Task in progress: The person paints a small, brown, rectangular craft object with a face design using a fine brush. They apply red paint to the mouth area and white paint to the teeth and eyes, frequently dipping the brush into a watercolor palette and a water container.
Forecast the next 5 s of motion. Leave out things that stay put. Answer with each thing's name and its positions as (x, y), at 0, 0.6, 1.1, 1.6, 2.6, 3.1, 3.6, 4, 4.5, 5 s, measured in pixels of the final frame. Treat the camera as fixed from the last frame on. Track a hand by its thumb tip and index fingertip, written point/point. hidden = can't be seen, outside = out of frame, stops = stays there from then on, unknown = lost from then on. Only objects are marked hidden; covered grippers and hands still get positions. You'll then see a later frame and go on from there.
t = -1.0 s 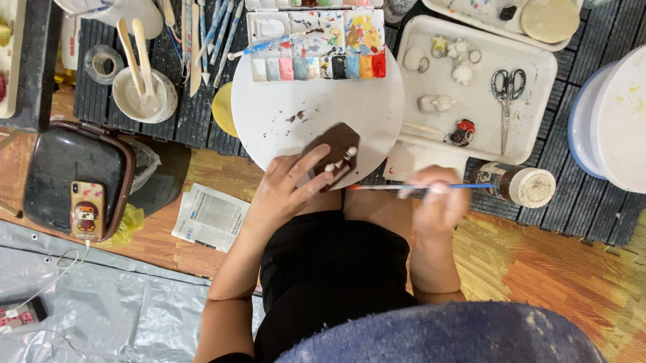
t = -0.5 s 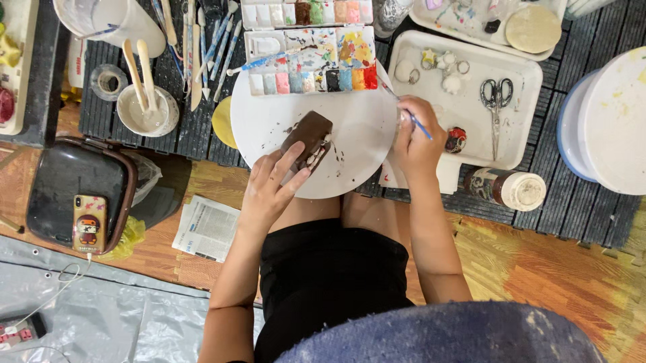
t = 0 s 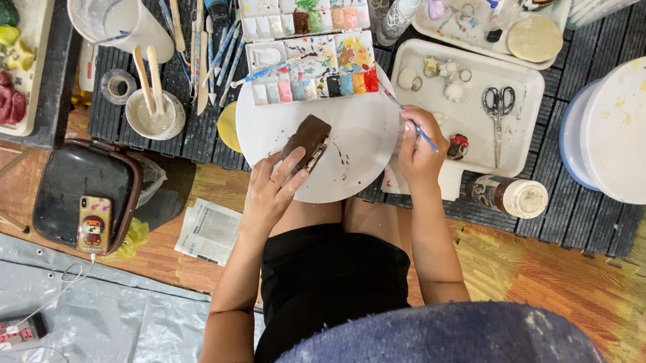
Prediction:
brown rectangular craft with toothy face: (307, 142) (308, 143) (310, 144) (311, 144) (315, 138) (316, 141) (313, 141) (321, 152) (326, 161) (322, 162)
fine blue paintbrush with red tip: (409, 118) (412, 171) (342, 175) (333, 178) (339, 174) (356, 151) (362, 165) (423, 146) (393, 155) (409, 161)
round white turntable: (318, 123) (318, 123) (318, 123) (318, 123) (318, 123) (314, 132) (313, 132) (310, 129) (313, 126) (319, 137)
white folding paint palette: (309, 45) (309, 45) (309, 45) (309, 45) (309, 45) (288, 57) (274, 62) (260, 64) (288, 60) (288, 60)
left hand: (290, 176)/(306, 167) (292, 177)/(309, 168) (295, 181)/(313, 169) (293, 181)/(313, 167) (295, 176)/(314, 157) (298, 177)/(320, 161) (300, 170)/(304, 156) (318, 188)/(289, 135) (314, 200)/(303, 131) (320, 204)/(303, 166)
right hand: (409, 119)/(405, 112) (431, 174)/(419, 168) (342, 169)/(337, 169) (332, 172)/(328, 170) (334, 167)/(330, 168) (347, 150)/(341, 155) (361, 162)/(356, 161) (449, 149)/(435, 145) (411, 159)/(403, 151) (426, 164)/(418, 161)

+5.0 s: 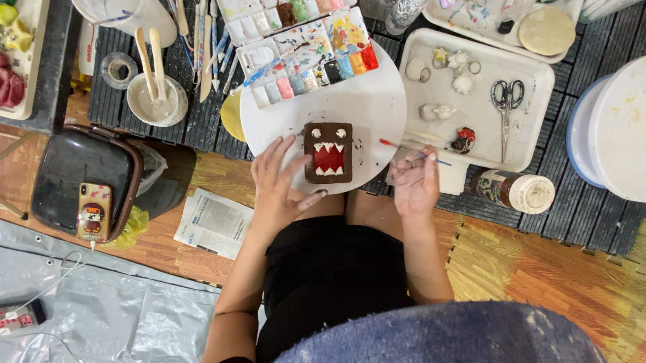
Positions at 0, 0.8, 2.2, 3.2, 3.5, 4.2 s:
brown rectangular craft with toothy face: (328, 152) (326, 155) (331, 166) (331, 166) (331, 166) (328, 175)
fine blue paintbrush with red tip: (416, 153) (406, 158) (414, 163) (465, 78) (438, 70) (401, 106)
round white turntable: (323, 115) (323, 115) (323, 115) (323, 115) (323, 115) (329, 144)
left hand: (324, 195)/(308, 156) (334, 194)/(328, 171) (310, 175)/(295, 155) (303, 188)/(284, 140) (307, 190)/(295, 153) (334, 201)/(307, 142)
right hand: (433, 156)/(425, 154) (425, 160)/(416, 159) (434, 165)/(425, 163) (486, 92)/(476, 82) (460, 85)/(459, 79) (422, 114)/(419, 110)

